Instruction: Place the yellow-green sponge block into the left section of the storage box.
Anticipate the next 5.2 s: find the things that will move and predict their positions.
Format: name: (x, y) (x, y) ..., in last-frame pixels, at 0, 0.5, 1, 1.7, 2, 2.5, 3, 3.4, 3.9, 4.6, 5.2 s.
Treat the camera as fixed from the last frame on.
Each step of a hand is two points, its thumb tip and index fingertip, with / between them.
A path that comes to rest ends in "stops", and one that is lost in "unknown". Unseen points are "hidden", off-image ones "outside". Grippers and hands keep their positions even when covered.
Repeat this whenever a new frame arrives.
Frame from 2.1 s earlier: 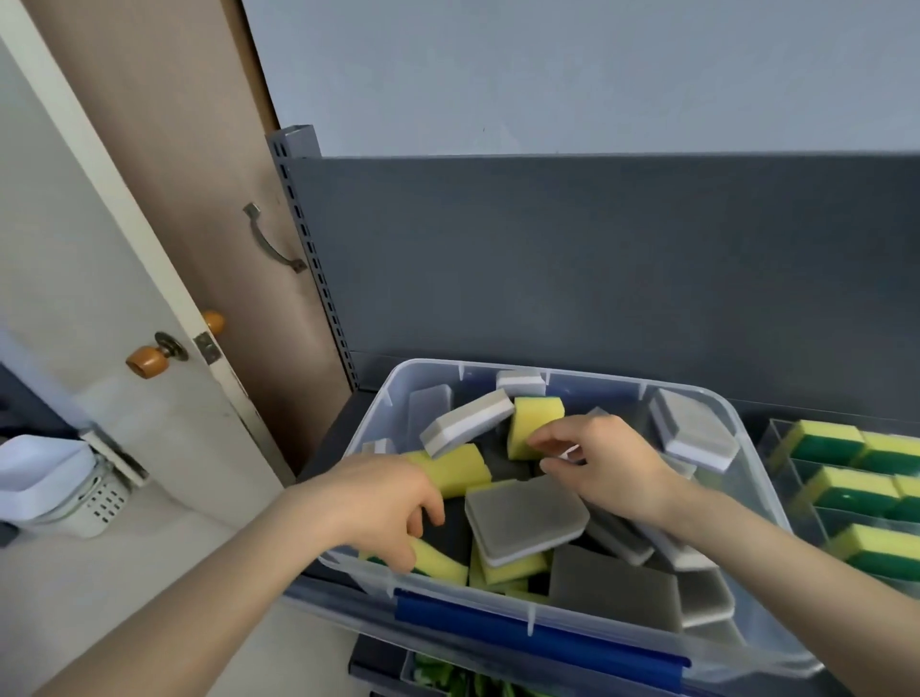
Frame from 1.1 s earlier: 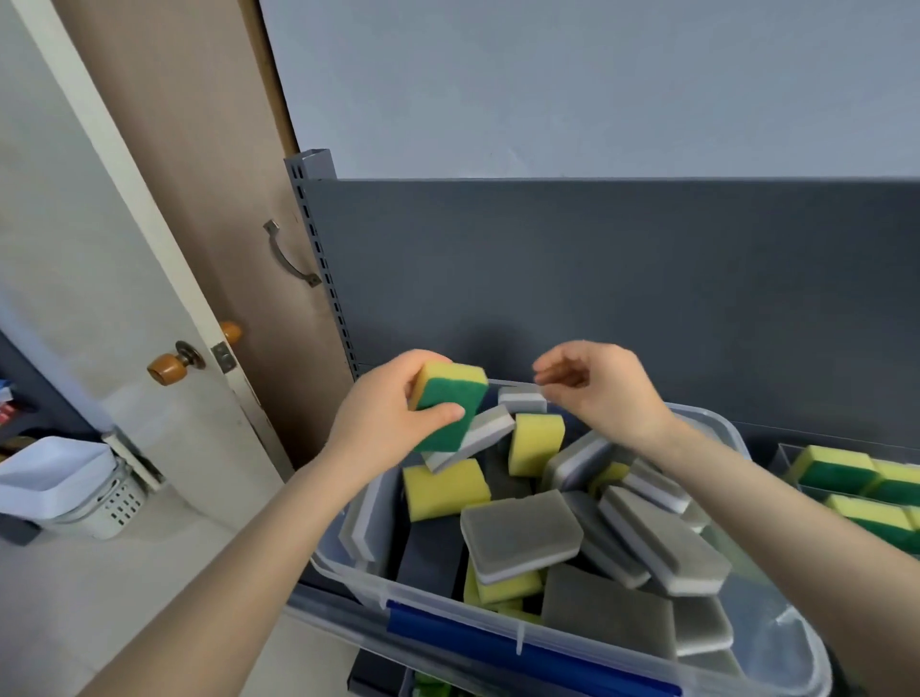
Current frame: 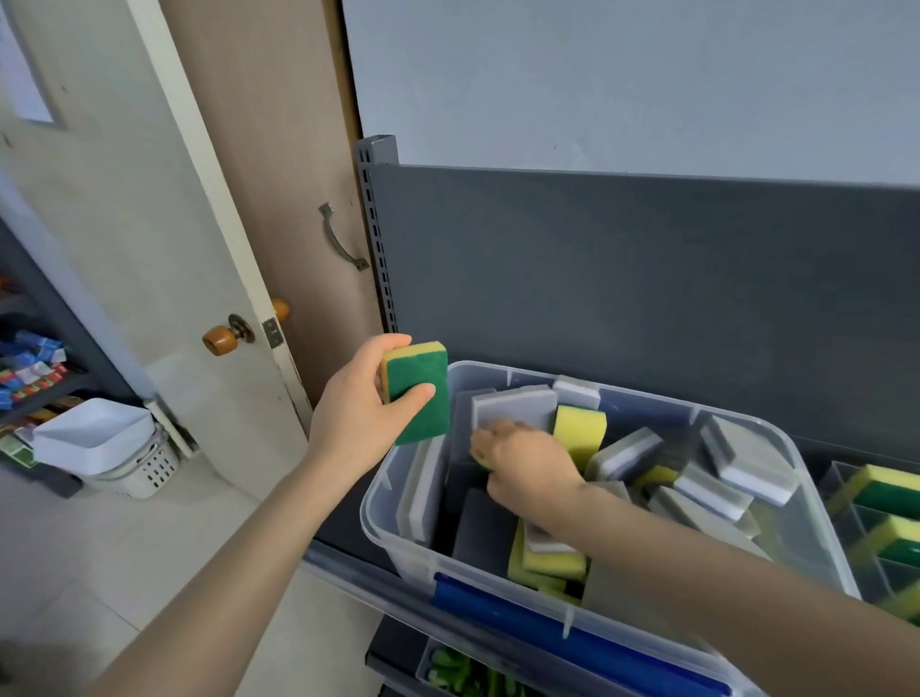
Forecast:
yellow-green sponge: (417, 391) (469, 404) (618, 404) outside outside outside outside outside outside outside outside
yellow-green sponge: (482, 457) (541, 415) (779, 456) outside outside outside outside outside stops
left hand: (428, 386)/(408, 339) (484, 398)/(470, 366) (640, 396)/(633, 356) outside outside outside outside outside outside outside (760, 518)/(736, 493)
right hand: (501, 463)/(481, 445) (583, 400)/(561, 376) (772, 441)/(784, 389) outside outside outside outside outside outside outside outside

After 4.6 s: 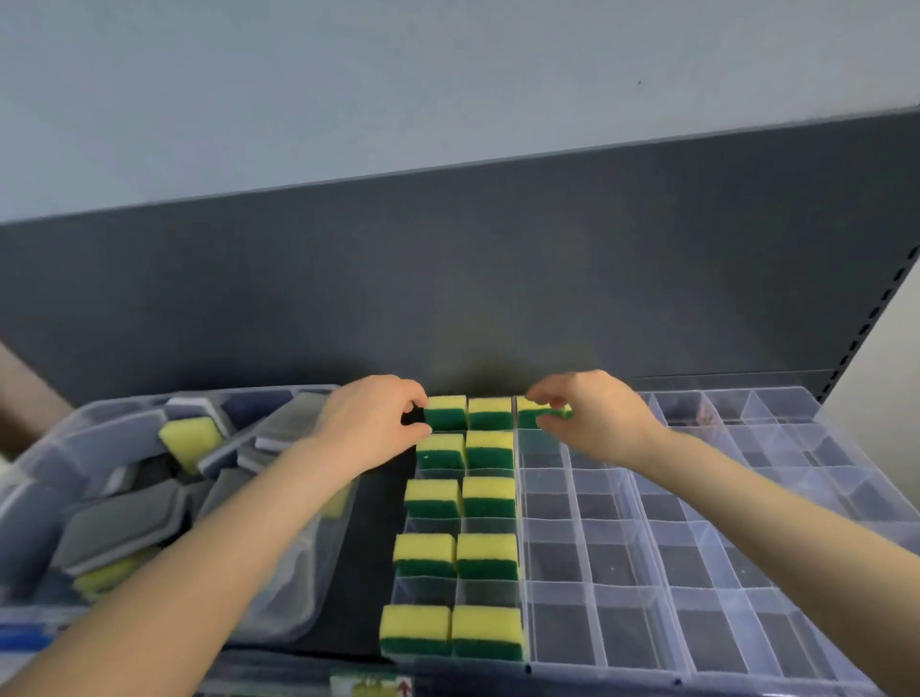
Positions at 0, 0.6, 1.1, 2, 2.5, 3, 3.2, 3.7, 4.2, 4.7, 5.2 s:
yellow-green sponge: (112, 573) (112, 573) (112, 573) (112, 573) (122, 517) (45, 459) (9, 458) (20, 464) (11, 468) (44, 435) (165, 376)
yellow-green sponge: (191, 440) (191, 440) (191, 440) (191, 440) (191, 440) (189, 448) (196, 454) (175, 507) (201, 510) (185, 458) (312, 422)
gray-white sponge: (121, 525) (121, 525) (121, 525) (68, 492) (43, 518) stops
gray-white sponge: (228, 518) (228, 518) (228, 518) (209, 520) (196, 516) (189, 521) stops
left hand: (434, 420)/(430, 393) (201, 483)/(199, 466) (31, 477)/(40, 456) (59, 498)/(78, 446) (109, 535)/(146, 480) (10, 448)/(34, 405) outside outside/(16, 413) outside/(19, 415) (64, 436)/(67, 388) (191, 381)/(190, 334)
right hand: (542, 410)/(527, 393) (382, 446)/(372, 420) (207, 454)/(207, 433) (165, 499)/(162, 477) (170, 484)/(164, 468) (177, 433)/(167, 416) (174, 443)/(169, 424) (123, 530)/(151, 512) (148, 514)/(154, 468) (159, 449)/(160, 409) (301, 414)/(301, 369)

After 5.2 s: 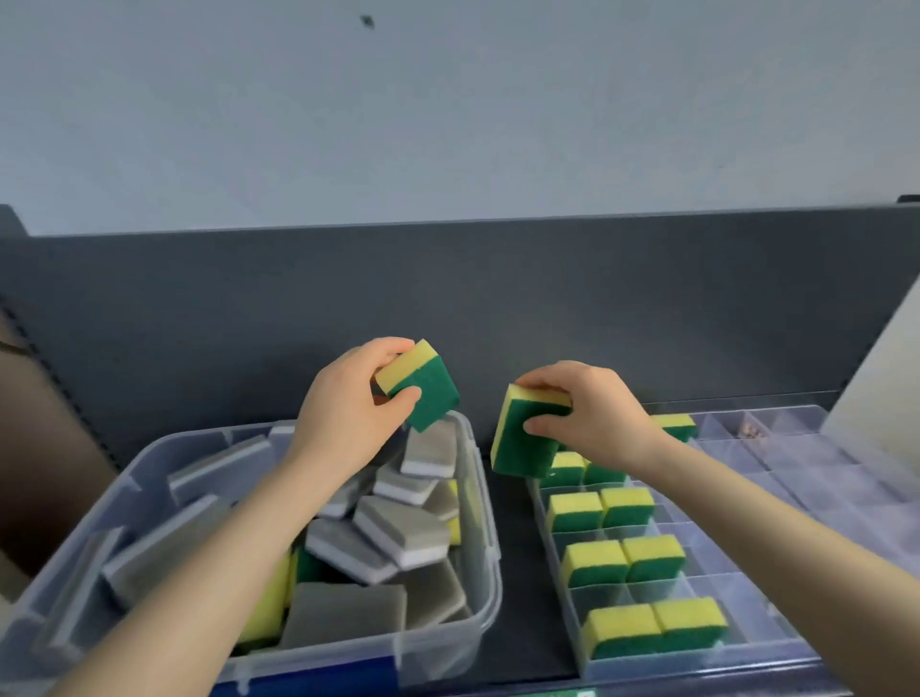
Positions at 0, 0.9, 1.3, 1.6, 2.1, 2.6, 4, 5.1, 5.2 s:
yellow-green sponge: (420, 384) (662, 401) (663, 428) (659, 438) (656, 457) stops
yellow-green sponge: (528, 430) (741, 406) (731, 428) (722, 440) (709, 451) stops
yellow-green sponge: (267, 604) (267, 604) (267, 604) (267, 604) (267, 604) (267, 604) (267, 604) (271, 594) (277, 585)
left hand: (410, 392)/(414, 347) (657, 401)/(657, 371) (659, 426)/(659, 400) (657, 432)/(653, 404) (658, 454)/(660, 429) (657, 459)/(661, 434) (513, 479)/(500, 455) (270, 598)/(283, 540) (269, 624)/(284, 547)
right hand: (527, 420)/(515, 380) (741, 405)/(719, 377) (733, 430)/(713, 402) (725, 441)/(703, 416) (716, 451)/(689, 431) (706, 459)/(680, 451) (608, 456)/(582, 426) (355, 523)/(331, 497) (344, 516)/(323, 489)

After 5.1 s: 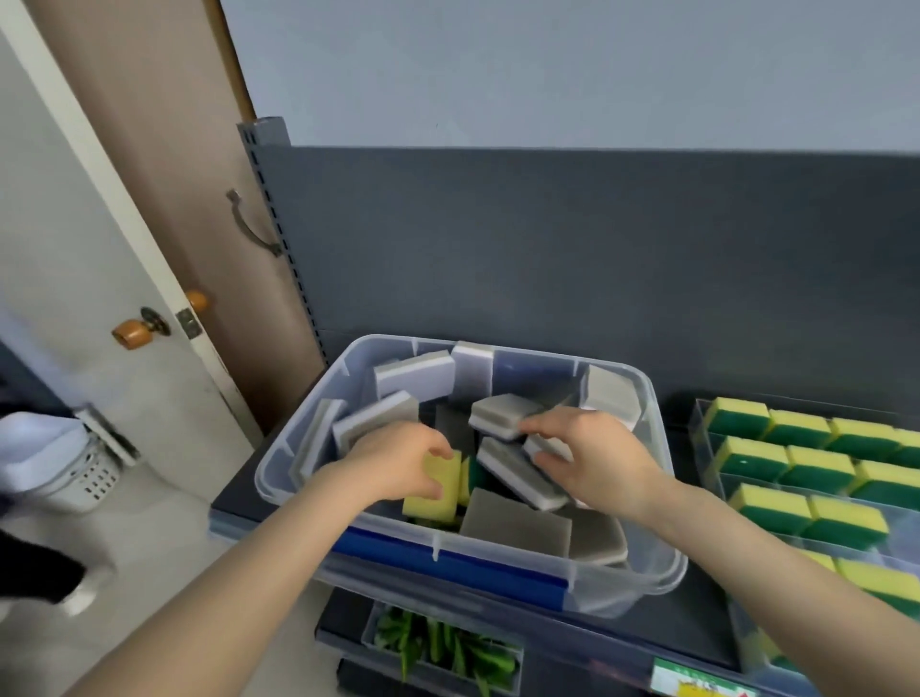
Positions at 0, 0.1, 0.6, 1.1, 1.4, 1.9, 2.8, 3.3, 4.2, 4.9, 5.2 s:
yellow-green sponge: (436, 486) (440, 481) (426, 418) (377, 405) (363, 404) (401, 414) (635, 407) (829, 426) outside outside (913, 537)
yellow-green sponge: (471, 480) (471, 480) (471, 480) (463, 483) (463, 425) (500, 416) (779, 437) outside outside outside outside
left hand: (444, 489)/(455, 445) (441, 510)/(452, 451) (420, 423)/(428, 390) (377, 412)/(372, 376) (362, 413)/(351, 377) (402, 429)/(399, 382) (660, 419)/(656, 378) (871, 442)/(871, 392) outside outside outside/(918, 502)
right hand: (533, 448)/(511, 418) (523, 439)/(504, 410) (490, 437)/(461, 423) (477, 480)/(447, 484) (461, 428)/(433, 407) (505, 421)/(483, 381) (793, 440)/(774, 387) outside outside outside outside

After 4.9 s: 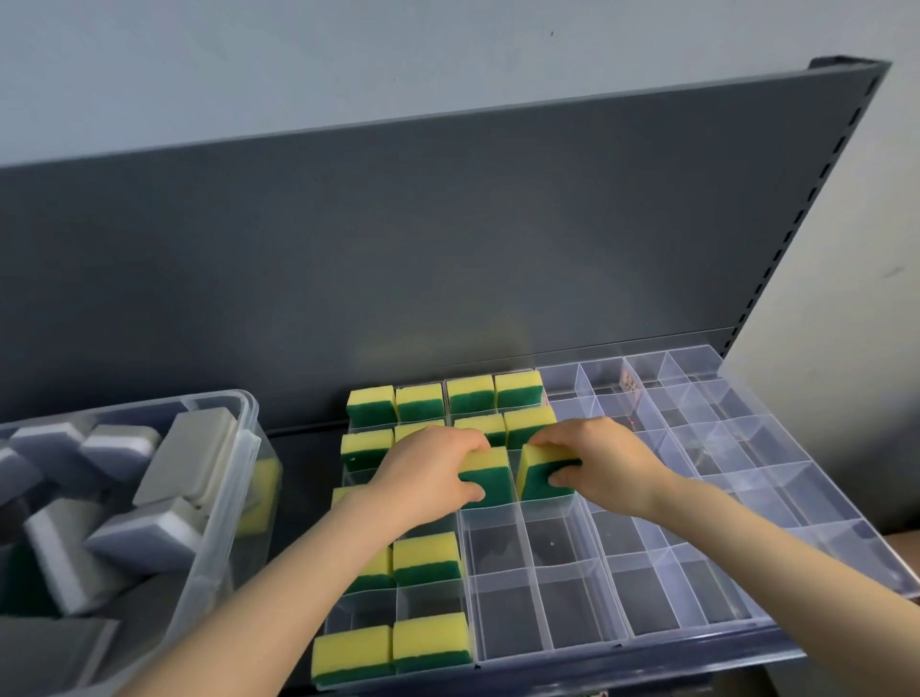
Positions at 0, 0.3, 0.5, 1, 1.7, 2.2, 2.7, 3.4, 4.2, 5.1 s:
yellow-green sponge: (23, 581) (23, 581) (23, 581) (23, 581) (23, 581) (23, 581) (23, 581) (61, 557) outside outside
gray-white sponge: (147, 536) (147, 536) (147, 536) (147, 536) (147, 536) (147, 536) (82, 570) outside outside outside
gray-white sponge: (50, 654) (50, 654) (50, 654) (50, 654) (50, 654) (50, 654) (50, 654) (50, 654) (33, 671) (101, 616)
left hand: (487, 480)/(493, 435) (489, 494)/(495, 449) (488, 496)/(496, 450) (500, 492)/(497, 423) (327, 491)/(323, 453) outside outside (43, 591)/(81, 522) outside outside
right hand: (555, 471)/(529, 445) (553, 483)/(532, 473) (550, 485)/(534, 477) (555, 473)/(535, 427) (448, 465)/(423, 429) (215, 524)/(192, 486) (113, 558)/(91, 515) (101, 527)/(69, 470) outside outside

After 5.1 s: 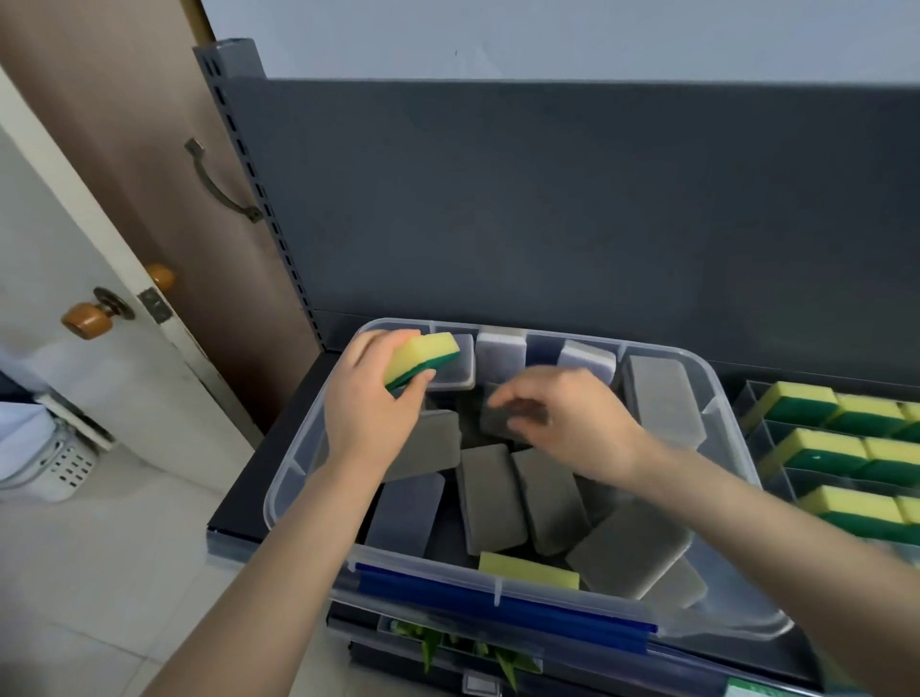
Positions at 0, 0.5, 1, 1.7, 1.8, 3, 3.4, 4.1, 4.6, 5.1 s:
yellow-green sponge: (421, 358) (426, 360) (428, 363) (428, 363) (428, 363) (611, 394) (800, 431) outside outside outside
yellow-green sponge: (529, 572) (545, 579) (570, 559) (595, 580) (597, 574) (725, 433) outside outside outside outside
left hand: (427, 371)/(413, 333) (433, 374)/(417, 336) (434, 377)/(422, 337) (434, 377)/(422, 337) (435, 378)/(423, 338) (618, 397)/(629, 325) (793, 434)/(848, 355) outside outside outside
right hand: (513, 413)/(484, 394) (520, 574)/(490, 566) (553, 521)/(509, 531) (537, 565)/(532, 563) (541, 545)/(537, 547) (713, 415)/(728, 357) outside outside outside outside

